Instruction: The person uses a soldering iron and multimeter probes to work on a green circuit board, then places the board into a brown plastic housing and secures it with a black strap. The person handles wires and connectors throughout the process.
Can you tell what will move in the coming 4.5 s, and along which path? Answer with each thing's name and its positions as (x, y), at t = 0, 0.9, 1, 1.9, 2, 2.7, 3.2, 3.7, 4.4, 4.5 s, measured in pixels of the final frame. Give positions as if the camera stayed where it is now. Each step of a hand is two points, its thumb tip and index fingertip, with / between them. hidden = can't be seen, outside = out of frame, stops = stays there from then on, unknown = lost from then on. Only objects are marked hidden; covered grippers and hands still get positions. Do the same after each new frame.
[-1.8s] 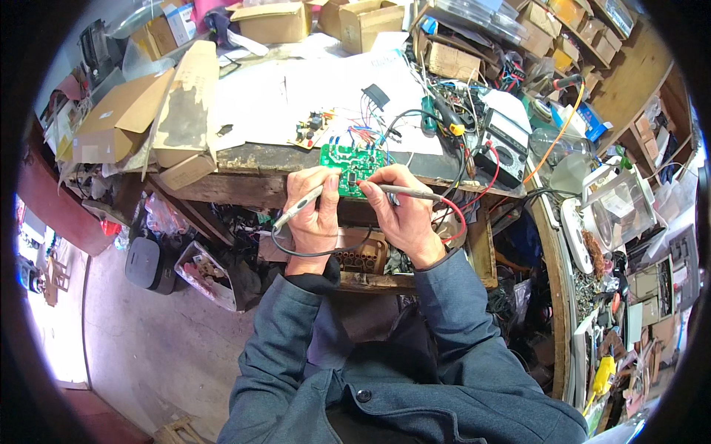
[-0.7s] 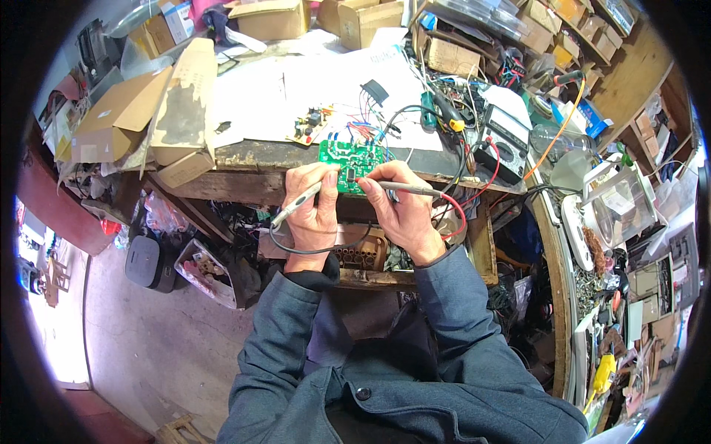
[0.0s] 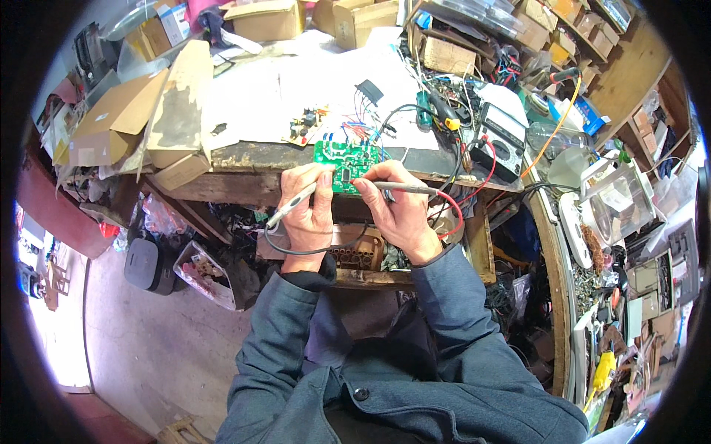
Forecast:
multimeter probe with red tip and lead: (396, 186) (431, 170) (434, 167) (415, 172) (414, 171) stops
multimeter probe with black tip and lead: (295, 200) (293, 201) (292, 200) (290, 203) (290, 202) (293, 202) (308, 207) stops
left hand: (326, 175)/(328, 168) (326, 175)/(326, 171) (322, 176)/(324, 170) (325, 176)/(325, 171) (324, 175)/(325, 170) (325, 176)/(326, 171) (343, 183)/(341, 176) unknown
right hand: (355, 183)/(366, 180) (398, 159)/(398, 156) (400, 156)/(400, 158) (379, 163)/(385, 170) stops

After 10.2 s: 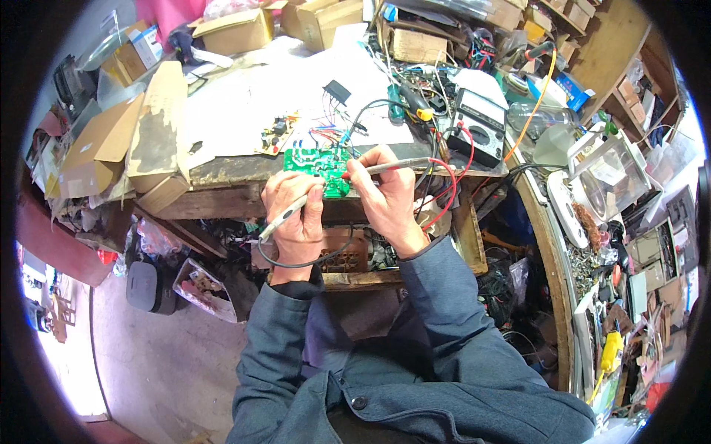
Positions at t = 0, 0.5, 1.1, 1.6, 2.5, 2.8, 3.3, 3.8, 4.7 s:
multimeter probe with black tip and lead: (287, 214) (285, 213) (284, 213) (284, 213) (288, 214) (289, 213) (289, 217) (305, 196) (306, 200)

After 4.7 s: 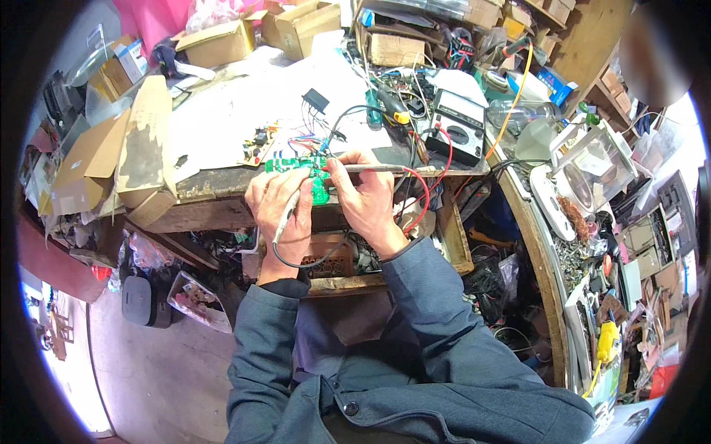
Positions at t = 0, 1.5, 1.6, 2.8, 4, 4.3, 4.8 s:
multimeter probe with black tip and lead: (290, 209) (289, 210) (289, 211) (288, 212) (243, 224) (233, 347) hidden
left hand: (311, 183)/(308, 174) (311, 184)/(308, 175) (311, 183)/(308, 175) (313, 185)/(309, 177) (251, 199)/(250, 180) (230, 334)/(187, 299) outside

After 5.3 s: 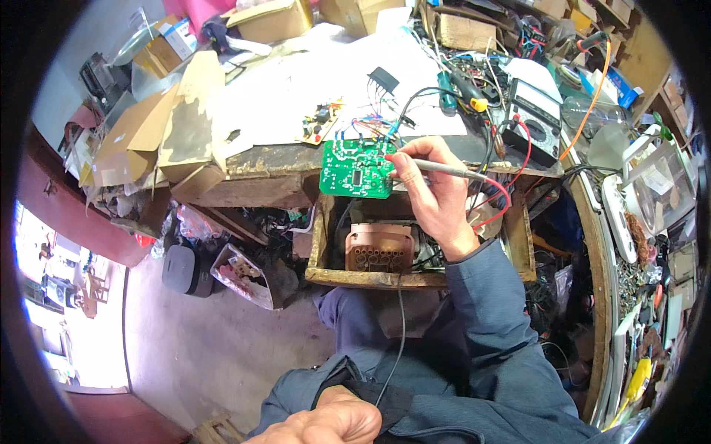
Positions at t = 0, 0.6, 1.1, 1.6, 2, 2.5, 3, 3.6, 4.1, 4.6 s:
multimeter probe with red tip and lead: (429, 165) (431, 167) (434, 166) (432, 170) (432, 172) (421, 183) (413, 181) (408, 184) (406, 183) (402, 188)
multimeter probe with black tip and lead: hidden hidden (257, 299) (307, 217) (315, 220) (322, 219) (321, 216) (316, 211) stops
left hand: outside outside (250, 335)/(243, 269) (311, 181)/(309, 163) (321, 184)/(314, 167) (326, 184)/(322, 169) (324, 184)/(319, 171) (339, 178)/(326, 165) stops
right hand: (396, 160)/(401, 155) (394, 160)/(399, 156) (396, 157)/(399, 156) (394, 158)/(399, 158) (396, 159)/(400, 157) (386, 173)/(397, 161) (382, 179)/(384, 162) (383, 179)/(381, 162) (381, 182)/(382, 167) (378, 184)/(378, 170)

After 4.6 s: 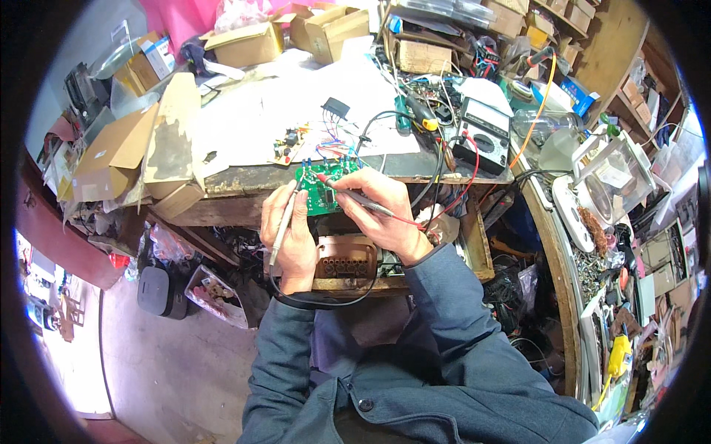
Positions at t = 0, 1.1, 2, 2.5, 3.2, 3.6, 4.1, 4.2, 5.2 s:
multimeter probe with red tip and lead: (362, 201) (424, 171) (395, 189) (373, 196) (383, 195) (414, 162) (392, 191) (392, 193) (354, 241)
multimeter probe with black tip and lead: (284, 222) (429, 183) (394, 200) (367, 202) (375, 196) (402, 171) (379, 206) (375, 207) (346, 252)
black two-pin power plug: hidden hidden hidden (333, 297) (339, 259) (305, 236) (299, 213) (298, 222) (281, 255)
left hand: (302, 194)/(293, 185) (309, 220)/(300, 199) (307, 235)/(301, 232) (343, 256)/(345, 229) (355, 258)/(355, 229) (330, 233)/(313, 209) (320, 226)/(298, 181) (321, 236)/(281, 188) (283, 258)/(277, 230)
right hand: (341, 199)/(341, 187) (415, 167)/(395, 160) (362, 181)/(362, 167) (349, 198)/(350, 180) (364, 185)/(359, 172) (420, 170)/(398, 161) (403, 210)/(389, 197) (394, 213)/(384, 200) (348, 272)/(332, 267)

